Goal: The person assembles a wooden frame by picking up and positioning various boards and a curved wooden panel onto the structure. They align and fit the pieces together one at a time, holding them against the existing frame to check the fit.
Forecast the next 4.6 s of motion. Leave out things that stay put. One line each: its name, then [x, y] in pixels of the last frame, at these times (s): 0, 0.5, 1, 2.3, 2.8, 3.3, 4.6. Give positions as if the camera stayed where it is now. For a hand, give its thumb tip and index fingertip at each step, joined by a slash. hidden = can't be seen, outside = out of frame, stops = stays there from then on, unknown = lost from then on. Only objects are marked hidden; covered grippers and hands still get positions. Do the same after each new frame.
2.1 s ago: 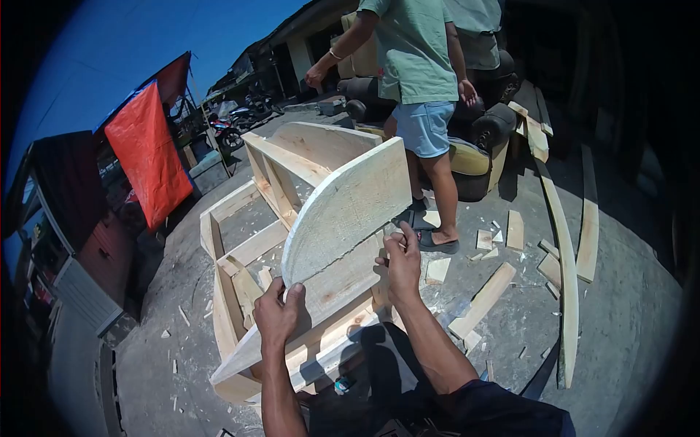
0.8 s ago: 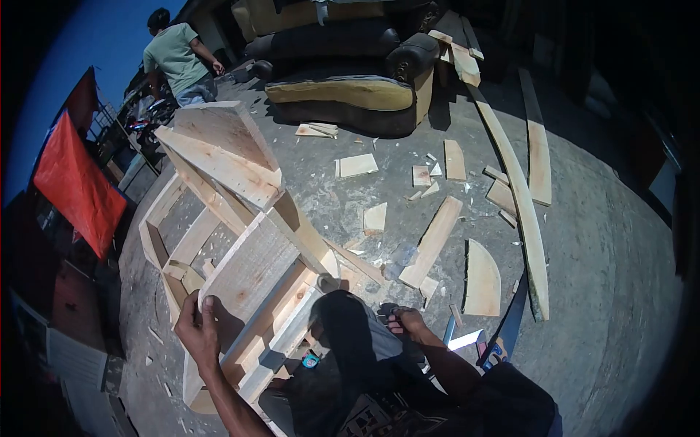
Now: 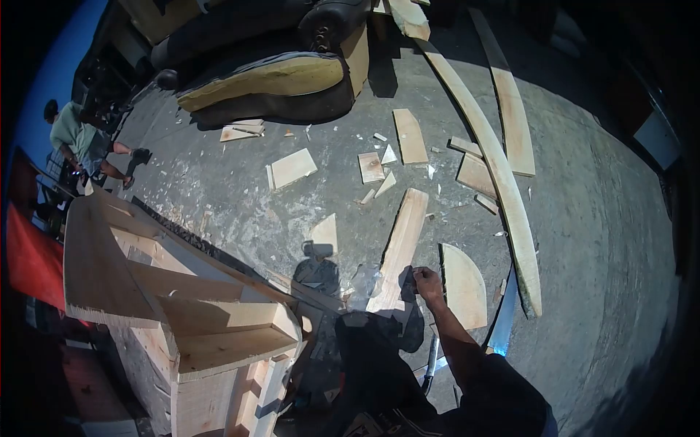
short tapered wooden board: [410, 137] [410, 137] [406, 129] [363, 199] [127, 347] [148, 357] outside
left hand: [163, 425]/[161, 417] [151, 400]/[160, 401] [151, 389]/[162, 393] [143, 412]/[161, 416] [140, 433]/[149, 421] outside/[155, 424] outside
right hand: [415, 270]/[412, 271] [466, 180]/[475, 174] [394, 151]/[405, 136] [355, 222]/[360, 214] [167, 391]/[119, 339] [124, 355]/[109, 295] outside

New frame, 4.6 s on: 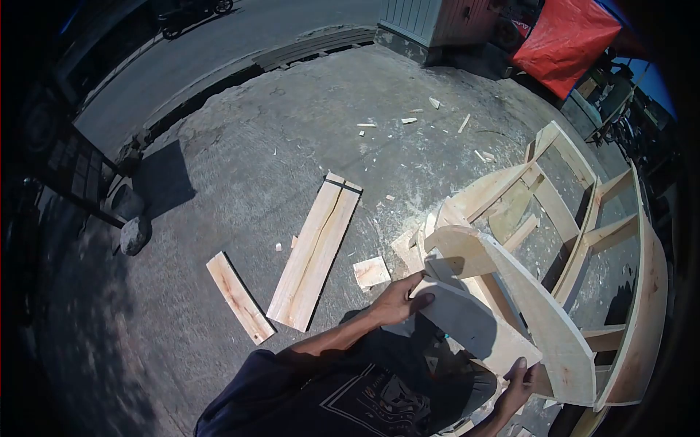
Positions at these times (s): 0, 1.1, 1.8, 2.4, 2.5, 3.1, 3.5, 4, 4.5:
short tapered wooden board: [476, 322] [378, 280] stops
wooden plank with a dark knot: [240, 297] [233, 286] [483, 339] hidden hidden hidden hidden hidden hidden
left hand: [434, 294]/[433, 278] [276, 316]/[245, 317] [365, 347]/[378, 284] [587, 351]/[583, 350] [591, 367]/[598, 344] [597, 352]/[607, 331] [599, 348]/[606, 326] [603, 346]/[609, 324] [622, 330]/[627, 305]
right hand: [524, 356]/[526, 351] [411, 326]/[408, 319] [469, 330]/[467, 313] [591, 427]/[598, 412] [595, 426]/[601, 411] [607, 412]/[594, 410] [612, 405]/[608, 395] [611, 401]/[606, 392] [623, 397]/[616, 395]

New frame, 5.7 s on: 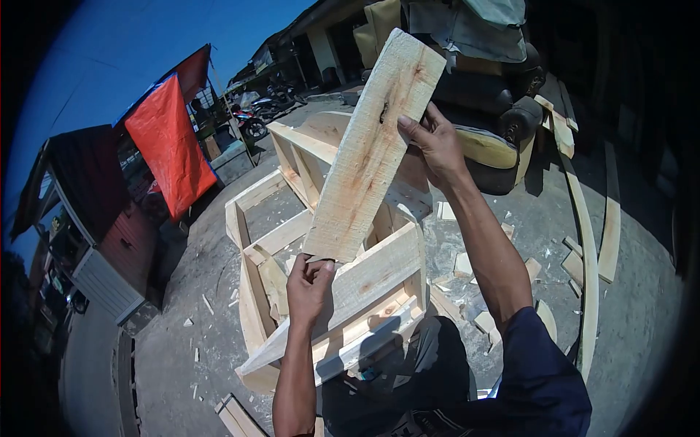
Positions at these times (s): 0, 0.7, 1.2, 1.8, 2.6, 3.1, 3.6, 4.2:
wooden plank with a dark knot: [372, 147] [388, 143] [366, 195] [349, 234] [349, 234] [354, 229] [371, 216] [380, 213]
left hand: [330, 260]/[320, 252] [331, 267]/[333, 265] [324, 262]/[307, 238] [296, 301]/[278, 280] [307, 298]/[289, 277] [315, 284]/[309, 273] [334, 273]/[326, 269] [354, 263]/[337, 280]
right hand: [401, 115]/[404, 98] [391, 144]/[406, 108] [429, 167]/[425, 157] [406, 218]/[405, 241] [401, 355]/[400, 348] [403, 350]/[405, 347] [407, 349]/[409, 347] [416, 316]/[418, 310]

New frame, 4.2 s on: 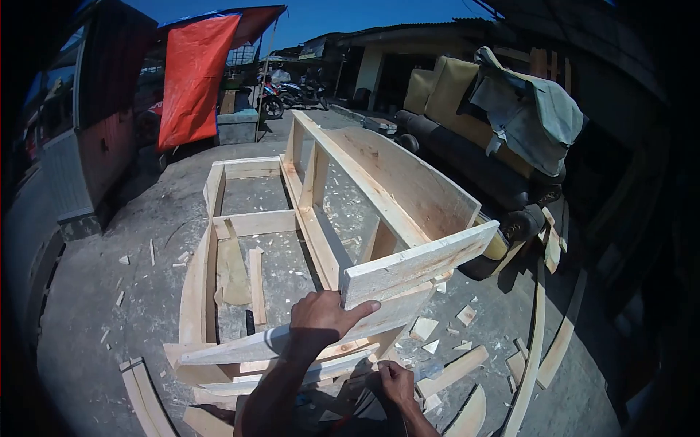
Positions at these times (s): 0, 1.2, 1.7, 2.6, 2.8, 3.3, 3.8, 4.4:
wooden plank with a dark knot: [419, 263] [386, 274] [389, 275] [398, 273] [405, 272] [411, 265] [414, 260] [411, 259]
left hand: [376, 302]/[339, 309] [368, 309]/[347, 314] [370, 307]/[350, 311] [373, 305]/[343, 314] [378, 307]/[339, 313] [378, 306]/[334, 318] [376, 307]/[331, 327] [372, 306]/[327, 317]
right hand: [382, 365]/[383, 360] [468, 187]/[472, 182] [479, 191]/[481, 189] [439, 193]/[460, 187] [442, 196]/[460, 190] [453, 194]/[460, 192] [456, 195]/[457, 193] [459, 195]/[457, 193]

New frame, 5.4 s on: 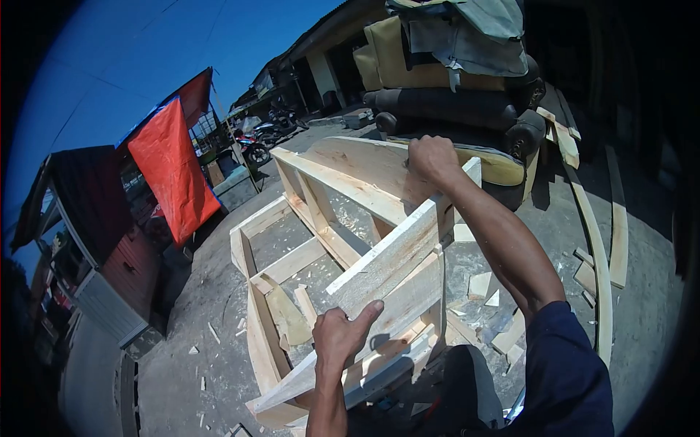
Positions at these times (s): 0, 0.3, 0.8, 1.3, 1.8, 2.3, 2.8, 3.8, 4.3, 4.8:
wooden plank with a dark knot: [399, 246] [399, 252] [385, 266] stops
right hand: [417, 155]/[418, 153] [410, 158]/[420, 150] stops

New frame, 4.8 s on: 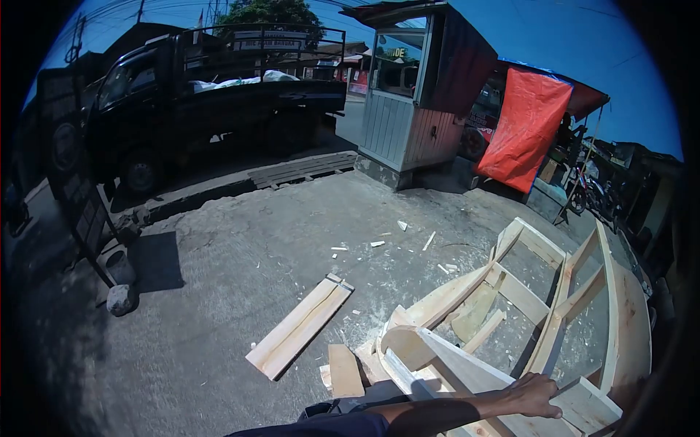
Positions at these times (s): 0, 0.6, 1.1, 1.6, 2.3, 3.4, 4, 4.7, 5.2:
wooden plank with a dark knot: [587, 406] [587, 405] [587, 405] [588, 408] outside outside outside stops
long wide plank with a dark end band: [300, 327] [300, 327] [300, 327] [300, 327] [300, 327] [300, 327] [300, 327] [316, 330] [440, 281]
left hand: [553, 410]/[540, 395] [555, 412]/[539, 398] [554, 413]/[538, 399] [561, 414]/[540, 401] [550, 415]/[550, 398] [546, 413]/[556, 395] [323, 356]/[311, 338] [300, 355]/[302, 351] [407, 396]/[428, 372]

